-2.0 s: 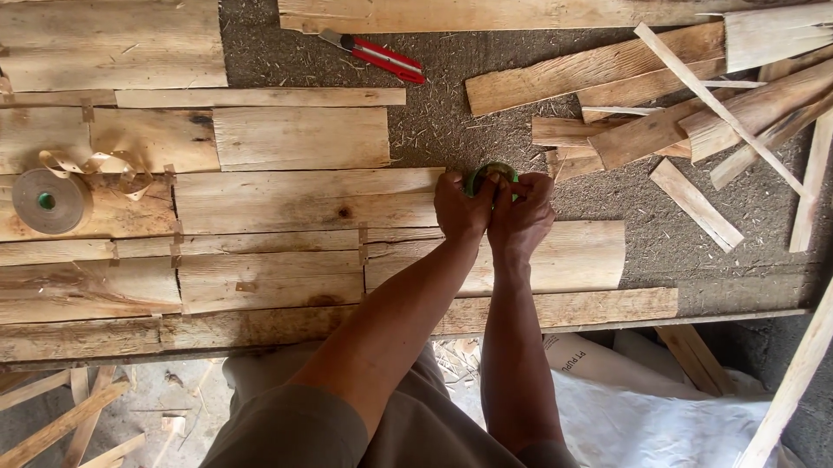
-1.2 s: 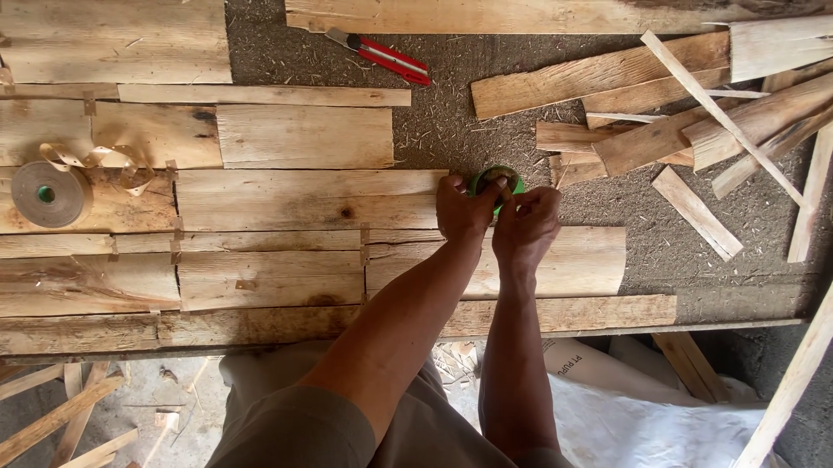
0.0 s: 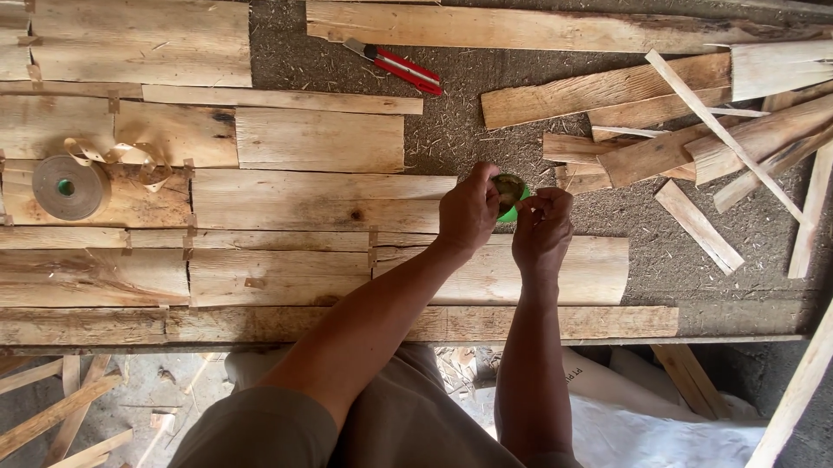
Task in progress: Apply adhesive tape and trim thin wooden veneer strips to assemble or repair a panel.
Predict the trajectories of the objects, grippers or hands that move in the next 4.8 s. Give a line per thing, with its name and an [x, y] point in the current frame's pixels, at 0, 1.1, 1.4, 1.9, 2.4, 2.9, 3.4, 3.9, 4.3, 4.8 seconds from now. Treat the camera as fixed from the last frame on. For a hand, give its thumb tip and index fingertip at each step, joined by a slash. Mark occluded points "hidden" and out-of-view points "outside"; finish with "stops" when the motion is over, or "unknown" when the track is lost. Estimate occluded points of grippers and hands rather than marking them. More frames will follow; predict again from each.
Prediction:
small piece of brown paper tape: [510, 199] [504, 191] [512, 191] [392, 203] [304, 227] [248, 221] [266, 177] stops
left hand: [498, 194]/[496, 172] [497, 189]/[495, 171] [497, 193]/[491, 175] [379, 211]/[368, 190] [300, 231]/[281, 215] [248, 239]/[230, 229] [244, 204]/[231, 172] [247, 197]/[238, 174] [241, 199]/[238, 182] [237, 200]/[258, 173]
right hand: [523, 202]/[539, 195] [507, 194]/[517, 191] [532, 194]/[538, 189] [403, 212]/[407, 193] [306, 229]/[308, 223] [247, 218]/[252, 217] [263, 176]/[266, 174] [263, 176]/[272, 173] [261, 171]/[274, 165] [260, 172]/[274, 161]

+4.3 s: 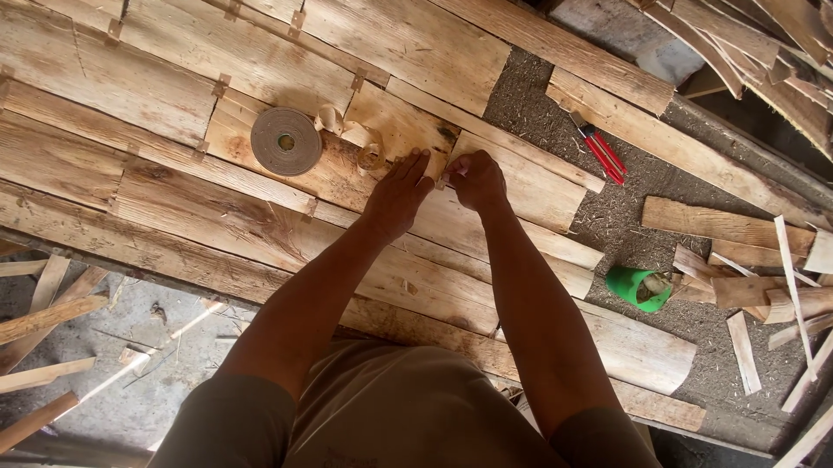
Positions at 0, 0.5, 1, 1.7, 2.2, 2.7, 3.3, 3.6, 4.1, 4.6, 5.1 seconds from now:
small piece of brown paper tape: [406, 286] [406, 286] [406, 286] [406, 286] [406, 286] [406, 286] [406, 286] [406, 286] [406, 286] [410, 285] [502, 291]
left hand: [416, 194]/[425, 178] [407, 192]/[445, 178] [408, 193]/[445, 179] [407, 194]/[444, 180] [418, 191]/[425, 175] [416, 191]/[426, 175] [415, 190]/[426, 174] [414, 191]/[427, 175] [418, 183]/[426, 170] [414, 182]/[421, 170] [497, 281]/[481, 294]
right hand: [443, 176]/[454, 174] [442, 176]/[457, 172] [444, 176]/[457, 172] [441, 164]/[464, 171] [439, 171]/[465, 167] [438, 184]/[464, 165] [448, 156]/[469, 166] [435, 186]/[465, 166] [446, 215]/[461, 183] [415, 285]/[419, 280] [507, 299]/[515, 301]

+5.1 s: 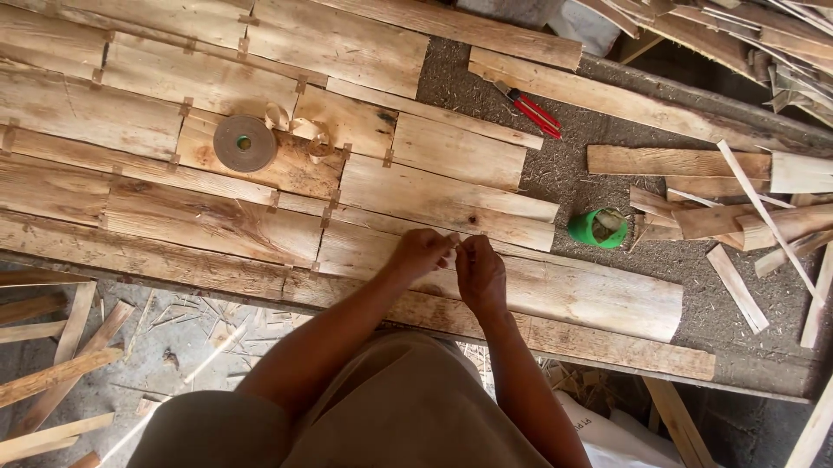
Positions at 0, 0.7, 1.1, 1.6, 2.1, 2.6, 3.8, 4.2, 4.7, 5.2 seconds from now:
small piece of brown paper tape: [457, 243] [520, 265] [549, 253] [599, 217] [593, 207] [597, 208] [612, 212] [613, 214] [611, 205] [606, 204]
left hand: [456, 239]/[445, 256] [507, 254]/[502, 253] [542, 245]/[537, 245] [585, 217]/[579, 216] [578, 209]/[546, 202] [578, 204]/[549, 202] [589, 212]/[590, 201] [590, 207]/[595, 200] [589, 208]/[595, 196] [593, 205]/[597, 193]
right hand: [461, 248]/[468, 248] [512, 272]/[525, 258] [549, 253]/[547, 253] [593, 220]/[611, 218] [590, 213]/[607, 211] [595, 216]/[611, 215] [602, 221]/[621, 219] [598, 221]/[617, 220] [604, 222]/[627, 219] [585, 211]/[591, 215]

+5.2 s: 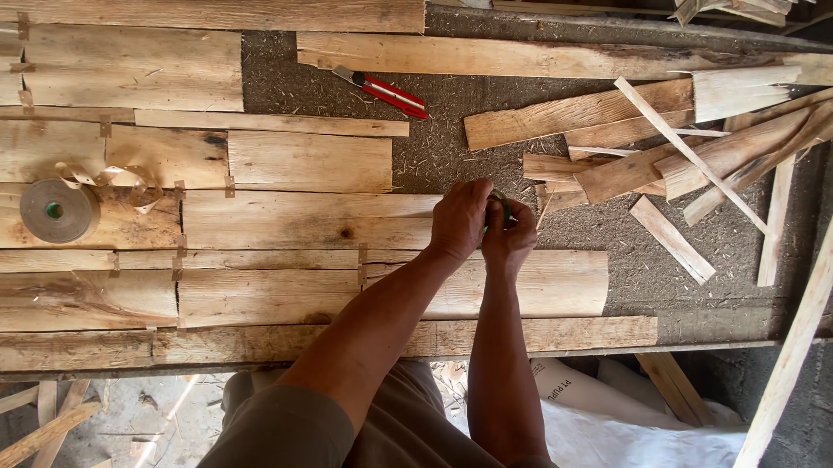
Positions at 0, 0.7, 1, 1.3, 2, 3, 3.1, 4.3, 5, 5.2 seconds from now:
small piece of brown paper tape: [495, 203] [494, 206] [475, 213] [410, 232] [271, 203] [242, 142] [240, 142] stops
left hand: [488, 202]/[486, 189] [483, 205]/[482, 194] [458, 212]/[449, 195] [400, 235]/[387, 217] [247, 218]/[230, 204] [255, 189]/[226, 157] [255, 188]/[226, 155] [253, 179]/[217, 144] stops
right hand: [493, 203]/[503, 204] [506, 202]/[502, 205] [510, 215]/[513, 212] [425, 226]/[423, 226] [279, 194]/[281, 197] [241, 137]/[247, 138] [240, 136]/[246, 137] [239, 128]/[262, 128] [235, 131]/[263, 126] [232, 139]/[256, 128]

